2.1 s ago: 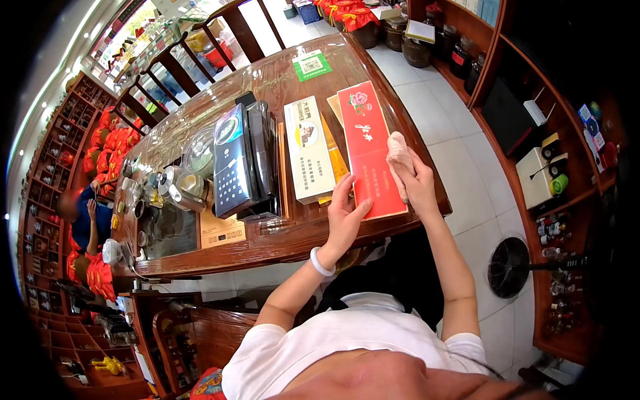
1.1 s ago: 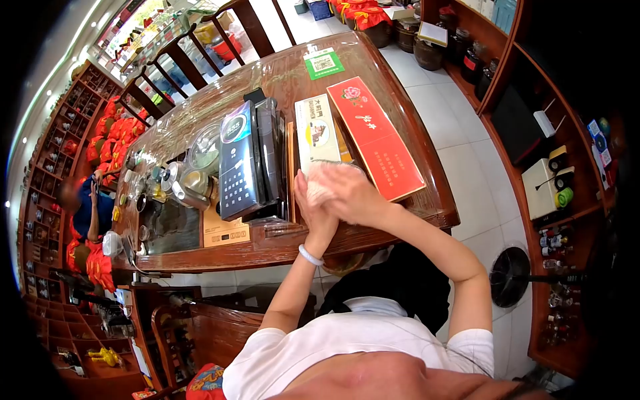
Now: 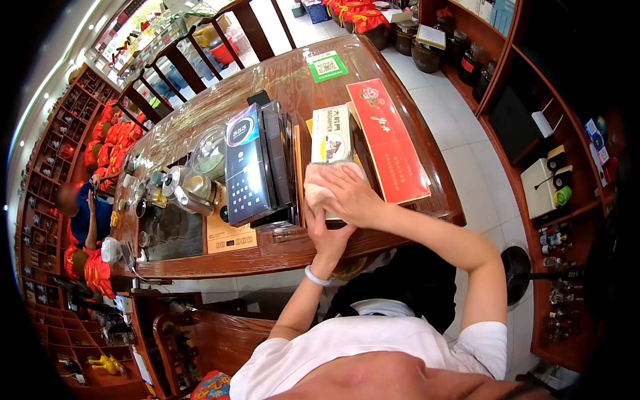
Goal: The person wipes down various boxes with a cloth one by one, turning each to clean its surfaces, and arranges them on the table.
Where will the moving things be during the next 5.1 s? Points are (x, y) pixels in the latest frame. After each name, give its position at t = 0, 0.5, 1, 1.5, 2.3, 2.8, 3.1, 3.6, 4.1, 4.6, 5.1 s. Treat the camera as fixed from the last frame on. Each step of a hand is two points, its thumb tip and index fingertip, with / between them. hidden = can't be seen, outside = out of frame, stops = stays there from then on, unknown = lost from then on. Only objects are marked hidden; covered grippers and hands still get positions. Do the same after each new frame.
pink cloth: (320, 185) (305, 200) (324, 155) (420, 149) (422, 144) (417, 148) (417, 148) (431, 146) (421, 141) (411, 144) (341, 201)
red carton with flower: (387, 140) (387, 140) (387, 140) (387, 140) (391, 140) (397, 149) stops
white carton: (333, 152) (335, 153) (320, 186) (342, 162) (343, 154) stops
blue 555 carton: (246, 163) (246, 163) (246, 163) (246, 163) (246, 163) (246, 163) (246, 161) (350, 173) (346, 180) (347, 168) (359, 161)
left hand: (355, 217)/(325, 195) (293, 227)/(307, 210) (291, 236)/(313, 216) (353, 217)/(336, 194) (361, 208)/(350, 179) (283, 198)/(242, 181) (269, 200)/(226, 180) (354, 211)/(323, 170) (333, 230)/(338, 220) (349, 237)/(348, 214) (357, 248)/(357, 222)
right hand: (324, 203)/(316, 179) (315, 229)/(307, 198) (322, 176)/(323, 157) (422, 175)/(423, 157) (421, 157)/(415, 153) (420, 162)/(415, 156) (421, 161)/(414, 157) (431, 158)/(424, 153) (419, 156)/(415, 149) (414, 160)/(412, 147) (350, 229)/(341, 194)

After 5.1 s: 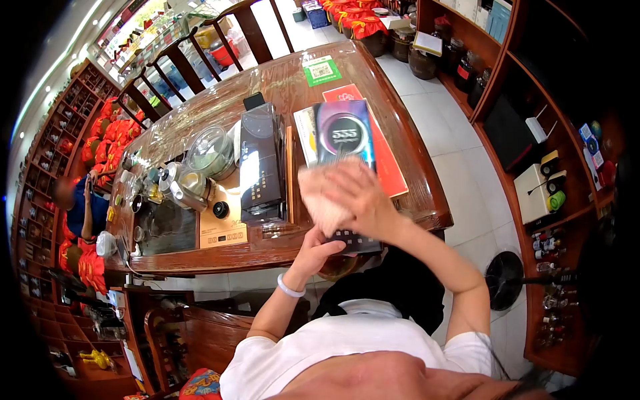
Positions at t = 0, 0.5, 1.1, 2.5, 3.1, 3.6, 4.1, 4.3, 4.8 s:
pink cloth: (325, 195) (399, 101) (386, 189) (421, 186) (422, 180) (414, 142) (422, 162) (413, 162) (412, 162)
blue 555 carton: (346, 160) (381, 198) (341, 146) (383, 179) (386, 203) (359, 204) (349, 182) (343, 161) (337, 149)
left hand: (342, 243)/(342, 218) (354, 263)/(359, 235) (350, 224)/(346, 199) (365, 243)/(372, 220) (359, 234)/(370, 241) (345, 249)/(367, 268) (332, 225)/(351, 232) (334, 207)/(334, 204) (331, 183)/(325, 173)
right hand: (334, 222)/(325, 188) (406, 104)/(405, 109) (385, 189)/(381, 191) (414, 191)/(410, 179) (410, 186)/(410, 170) (412, 147)/(410, 136) (425, 160)/(424, 160) (412, 170)/(416, 165) (410, 170)/(415, 167)

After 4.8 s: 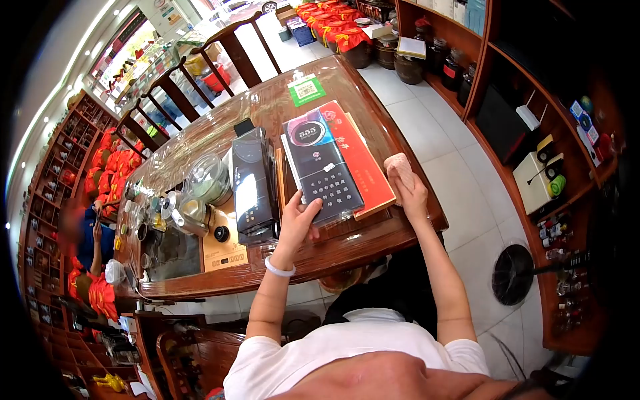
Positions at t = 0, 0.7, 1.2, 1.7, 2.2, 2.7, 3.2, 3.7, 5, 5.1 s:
pink cloth: (399, 170) (398, 172) (399, 172) (398, 172) (348, 192) (405, 132) (464, 146) (363, 162) (389, 157) (390, 156)
blue 555 carton: (321, 167) (290, 166) stops
glossy black carton: (253, 181) (248, 181) (249, 179) (239, 172) (309, 164) (341, 191) (384, 199) (331, 196) (321, 161) (322, 161)
left hand: (317, 200)/(313, 191) (272, 219)/(235, 202) (268, 216)/(237, 205) (208, 230)/(219, 215) (249, 225)/(283, 206) (274, 245)/(313, 224) (346, 275)/(341, 238) (318, 258)/(295, 218) (330, 218)/(311, 198) (336, 213)/(321, 190)
right hand: (397, 179)/(403, 175) (397, 179)/(404, 175) (397, 180)/(403, 174) (397, 178)/(404, 174) (355, 210)/(352, 189) (400, 145)/(408, 123) (465, 154)/(456, 143) (376, 174)/(366, 150) (390, 162)/(393, 158) (391, 162)/(393, 157)

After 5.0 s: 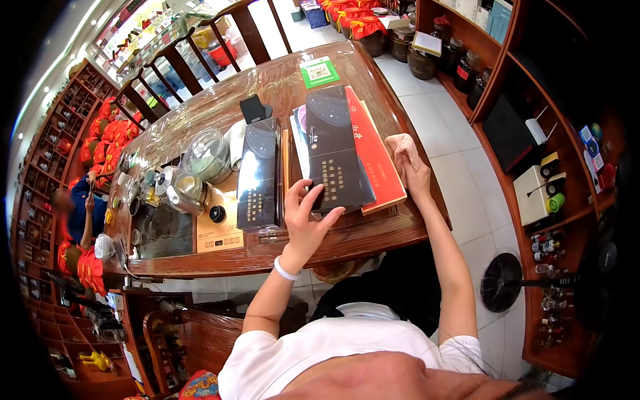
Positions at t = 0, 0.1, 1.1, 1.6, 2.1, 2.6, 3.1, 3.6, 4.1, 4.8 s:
pink cloth: (402, 152) (402, 151) (411, 147) (410, 146) (392, 133) (400, 142) (401, 143) (420, 148) (297, 234) (394, 194)
glossy black carton: (333, 148) (335, 148) (381, 143) (381, 145) (363, 143) (364, 146) stops
glossy black carton: (259, 173) (259, 173) (259, 173) (259, 173) (259, 173) (259, 173) (260, 169) (238, 169) (340, 139) (370, 157)
left hand: (338, 211)/(322, 187) (346, 206)/(333, 180) (385, 202)/(388, 169) (383, 206)/(381, 173) (377, 202)/(370, 170) (365, 208)/(361, 186) (277, 215)/(244, 191) (208, 222)/(222, 201) (260, 214)/(291, 193) (347, 252)/(339, 205)
right hand: (403, 157)/(405, 154) (404, 158)/(405, 153) (409, 156)/(408, 154) (408, 159)/(404, 151) (393, 145)/(387, 139) (398, 156)/(393, 156) (401, 154)/(397, 148) (428, 150)/(427, 143) (307, 241)/(291, 218) (373, 204)/(364, 196)

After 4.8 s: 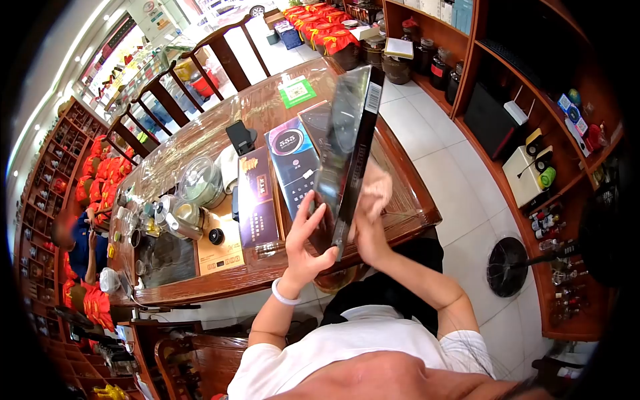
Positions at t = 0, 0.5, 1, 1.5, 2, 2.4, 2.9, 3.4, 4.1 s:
pink cloth: (374, 190) (430, 163) (403, 152) (335, 159) (397, 149) (394, 157) stops
glossy black carton: (346, 160) (372, 172) (356, 177) (342, 198) (296, 169) (289, 168) (301, 167) stops
purple and gold carton: (257, 197) (257, 197) (257, 197) (257, 197) (257, 197) (257, 197) (257, 197) (252, 194) (212, 195)
left hand: (337, 248)/(323, 206) (341, 251)/(323, 213) (322, 240)/(322, 213) (316, 252)/(313, 219) (280, 226)/(286, 209) (285, 214)/(288, 201) (305, 222)/(301, 215) (277, 230)/(240, 212) (214, 239)/(225, 219)
right hand: (356, 202)/(347, 197) (397, 163)/(425, 155) (379, 174)/(388, 150) (339, 177)/(333, 143) (400, 152)/(398, 150) (398, 161)/(396, 157) stops

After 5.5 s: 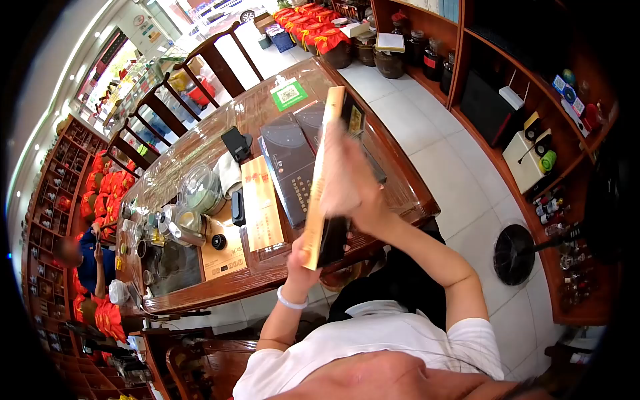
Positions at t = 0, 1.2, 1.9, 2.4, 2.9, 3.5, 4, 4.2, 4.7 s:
pink cloth: (338, 178) (337, 228) (396, 141) (381, 147) (376, 147) (383, 151) (384, 152) (384, 153) (396, 156)
purple and gold carton: (330, 178) (358, 161) (359, 170) (344, 160) (340, 150) (329, 132) stops
golden orange carton: (261, 203) (261, 203) (261, 203) (261, 203) (261, 203) (261, 203) (259, 202) (261, 201) (236, 194)
left hand: (302, 252)/(326, 218) (343, 245)/(339, 215) (356, 239)/(356, 207) (355, 215)/(355, 195) (348, 202)/(367, 207) (358, 218)/(366, 221) (278, 234)/(248, 219) (283, 237)/(252, 218) (214, 261)/(227, 234)
right hand: (330, 196)/(337, 158) (347, 262)/(334, 229) (392, 155)/(390, 152) (382, 163)/(380, 158) (377, 159)/(375, 160) (382, 161)/(380, 171) (382, 162)/(381, 172) (382, 163)/(381, 173) (399, 161)/(395, 167)

